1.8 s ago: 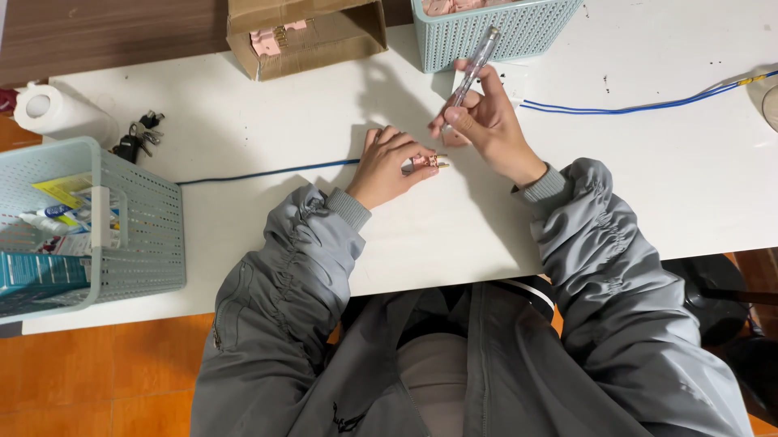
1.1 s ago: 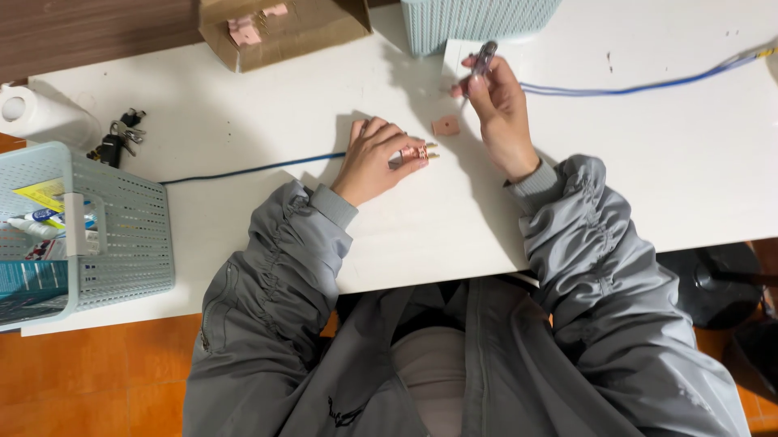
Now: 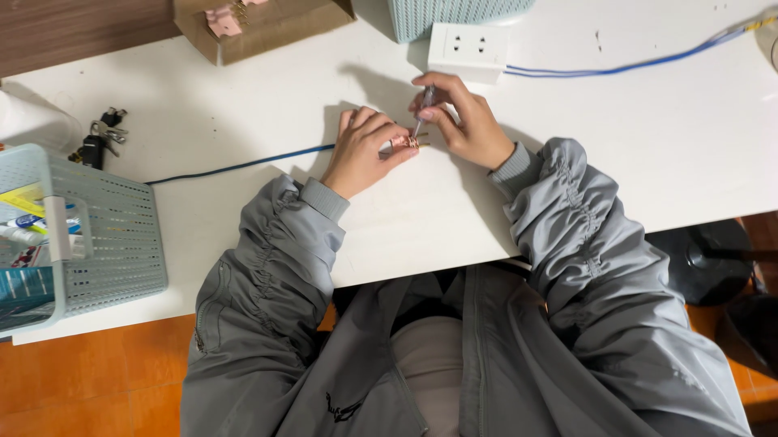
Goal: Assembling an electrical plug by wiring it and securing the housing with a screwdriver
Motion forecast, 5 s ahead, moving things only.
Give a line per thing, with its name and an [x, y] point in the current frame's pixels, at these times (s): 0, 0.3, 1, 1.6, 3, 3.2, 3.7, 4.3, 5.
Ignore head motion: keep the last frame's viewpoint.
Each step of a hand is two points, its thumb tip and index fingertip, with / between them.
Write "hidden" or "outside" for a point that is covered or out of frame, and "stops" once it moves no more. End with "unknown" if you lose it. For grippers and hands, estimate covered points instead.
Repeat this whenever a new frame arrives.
clear tester screwdriver: [424, 107] [417, 114] [413, 120] [418, 119] [450, 80] [454, 103] [452, 109] [431, 131] [434, 119]
pink two-pin plug: [407, 142] [408, 142] [408, 142] [406, 142] [406, 143] [407, 143] [406, 144] [406, 146] [401, 124]
pink plug cover: [434, 114] [434, 114] [434, 114] [434, 114] [434, 114] [429, 114] [425, 115] [410, 141] hidden
left hand: [417, 151]/[404, 141] [414, 152]/[398, 142] [412, 155]/[397, 144] [411, 153]/[400, 141] [414, 155]/[407, 116] [418, 159]/[407, 116] [397, 157]/[390, 143] [399, 158]/[388, 139] [394, 125]/[399, 103]
right hand: [422, 111]/[418, 83] [413, 122]/[405, 90] [416, 118]/[398, 98] [405, 129]/[404, 98] [447, 85]/[434, 59] [423, 124]/[430, 93] [429, 130]/[431, 104] [414, 156]/[412, 131] [408, 140]/[409, 106]

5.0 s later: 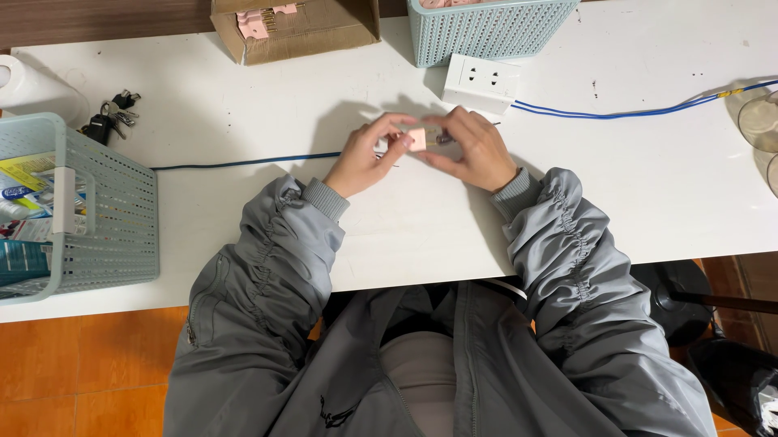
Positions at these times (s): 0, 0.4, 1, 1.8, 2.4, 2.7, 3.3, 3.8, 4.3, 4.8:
clear tester screwdriver: [447, 138] [451, 132] [427, 141] [437, 123] [433, 125] [437, 125] [438, 127] [426, 132] [432, 124] [432, 125]
pink two-pin plug: [417, 140] [373, 91] [368, 88] [401, 120] [406, 124] [408, 127] [366, 84] [378, 91] [401, 105] [404, 109]
left hand: [411, 139]/[418, 119] [366, 99]/[363, 76] [359, 91]/[362, 75] [398, 123]/[398, 102] [402, 131]/[406, 108] [406, 138]/[414, 112] [358, 99]/[361, 76] [373, 102]/[376, 90] [397, 116]/[400, 102] [404, 119]/[409, 108]
right hand: [421, 155]/[425, 123] [433, 131]/[431, 122] [411, 144]/[402, 140] [415, 128]/[417, 117] [410, 134]/[412, 112] [411, 133]/[419, 108] [411, 138]/[416, 118] [405, 138]/[410, 130] [412, 123]/[415, 117] [413, 121]/[418, 116]

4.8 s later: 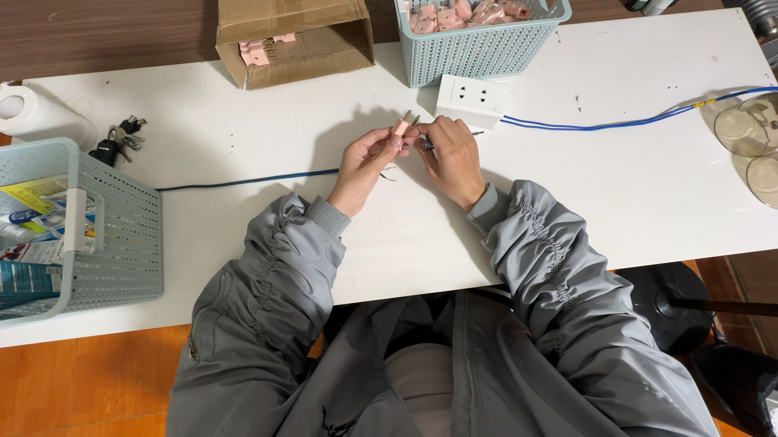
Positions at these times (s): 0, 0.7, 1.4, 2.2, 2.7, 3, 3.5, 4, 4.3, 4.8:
clear tester screwdriver: [429, 143] [443, 130] [454, 113] [420, 129] [418, 127] [415, 126] [417, 128] [420, 127] [418, 128] [419, 133]
pink two-pin plug: [402, 129] [408, 139] [376, 115] stops
left hand: [402, 138]/[407, 128] [402, 140]/[410, 134] [370, 121]/[374, 117] [368, 121]/[371, 114] [373, 125]/[367, 119] [382, 130]/[373, 123] [378, 127]/[372, 115] [372, 125]/[372, 116] [366, 121]/[373, 116] [366, 122]/[372, 114]
right hand: [410, 139]/[416, 135] [405, 140]/[429, 119] [446, 114]/[456, 111] [419, 134]/[420, 123] [420, 133]/[420, 123] [425, 128]/[422, 123] [422, 135]/[426, 126] [423, 130]/[424, 123] [422, 133]/[423, 123] [420, 137]/[422, 129]

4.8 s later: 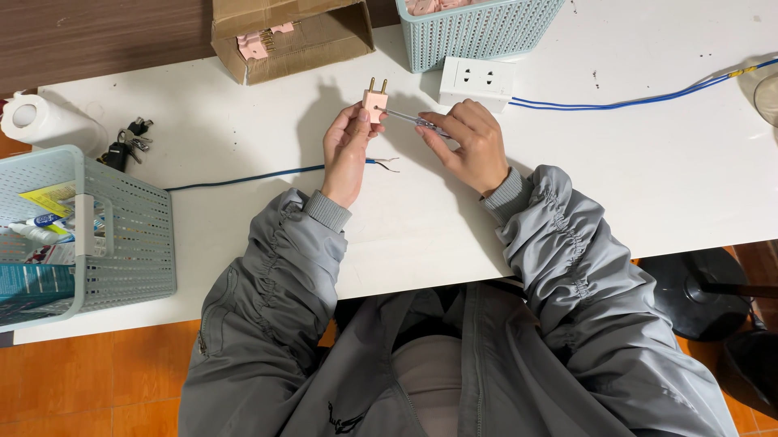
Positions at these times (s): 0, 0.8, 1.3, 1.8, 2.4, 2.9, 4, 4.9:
clear tester screwdriver: [419, 121] [422, 122] [423, 120] [424, 118] [427, 118] [418, 118] [407, 132] [403, 136]
pink two-pin plug: [374, 104] [381, 106] [384, 106] [385, 106] [386, 108] [385, 110] [378, 114] [335, 104]
left hand: [365, 112]/[372, 103] [381, 119]/[375, 109] [385, 122]/[377, 111] [386, 123]/[377, 112] [387, 123]/[379, 112] [387, 124]/[378, 112] [377, 124]/[372, 119] [336, 113]/[336, 87]
right hand: [421, 126]/[423, 117] [422, 132]/[431, 118] [422, 127]/[431, 118] [428, 126]/[436, 115] [427, 126]/[436, 115] [429, 116]/[430, 121] [416, 141]/[417, 143] [345, 102]/[343, 89]

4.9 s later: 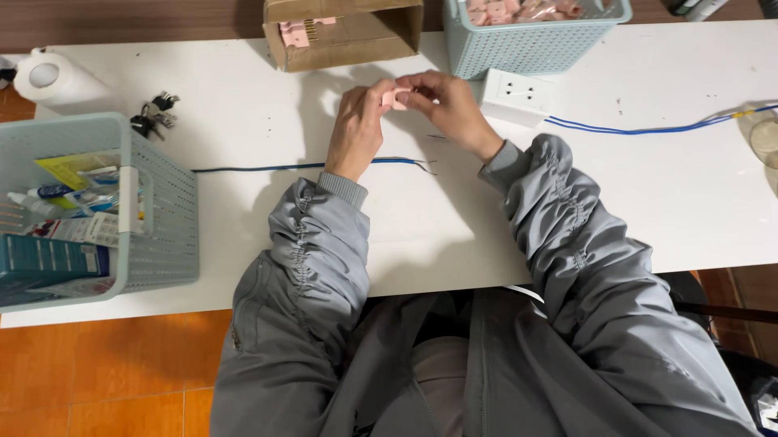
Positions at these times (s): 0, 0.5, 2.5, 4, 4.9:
clear tester screwdriver: [438, 137] [438, 137] [438, 137] [523, 106] [478, 136]
pink two-pin plug: [395, 98] [335, 27] [327, 12] stops
left hand: [380, 108]/[390, 82] [351, 98]/[346, 72] [380, 97]/[379, 90] [446, 158]/[457, 137] [452, 176]/[452, 146]
right hand: [399, 97]/[395, 85] [339, 29]/[336, 36] unknown

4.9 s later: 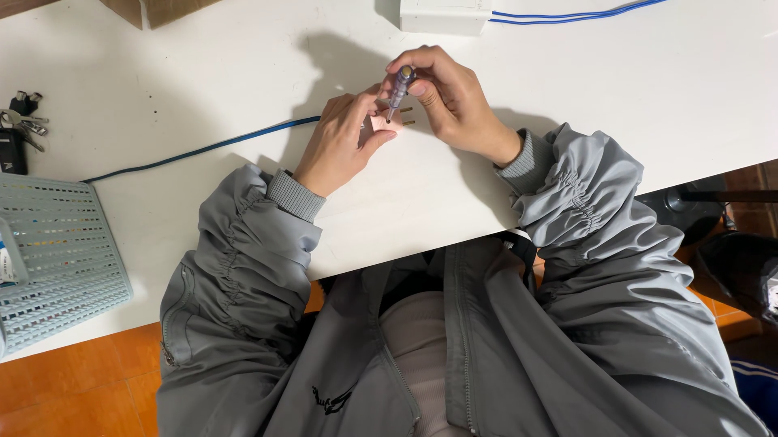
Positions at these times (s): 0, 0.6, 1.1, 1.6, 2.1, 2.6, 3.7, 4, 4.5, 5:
clear tester screwdriver: [400, 90] [389, 100] [386, 102] [389, 102] [391, 103] [389, 102] [389, 100] [390, 103] [434, 62] [441, 96]
pink two-pin plug: [387, 120] [389, 120] [388, 122] [385, 122] [389, 122] [387, 122] [389, 121] [390, 122] [390, 116] [361, 93]
left hand: [393, 135]/[383, 99] [396, 135]/[377, 113] [391, 136]/[374, 110] [392, 138]/[374, 113] [394, 137]/[381, 113] [395, 136]/[381, 112] [396, 138]/[383, 111] [396, 138]/[384, 112] [393, 127]/[386, 109] [345, 77]/[341, 56]
right hand: [414, 87]/[394, 66] [383, 101]/[372, 87] [384, 106]/[366, 84] [385, 111]/[366, 90] [383, 110]/[370, 84] [384, 110]/[368, 80] [385, 109]/[370, 78] [384, 114]/[371, 87] [443, 56]/[429, 29] [408, 98]/[403, 98]

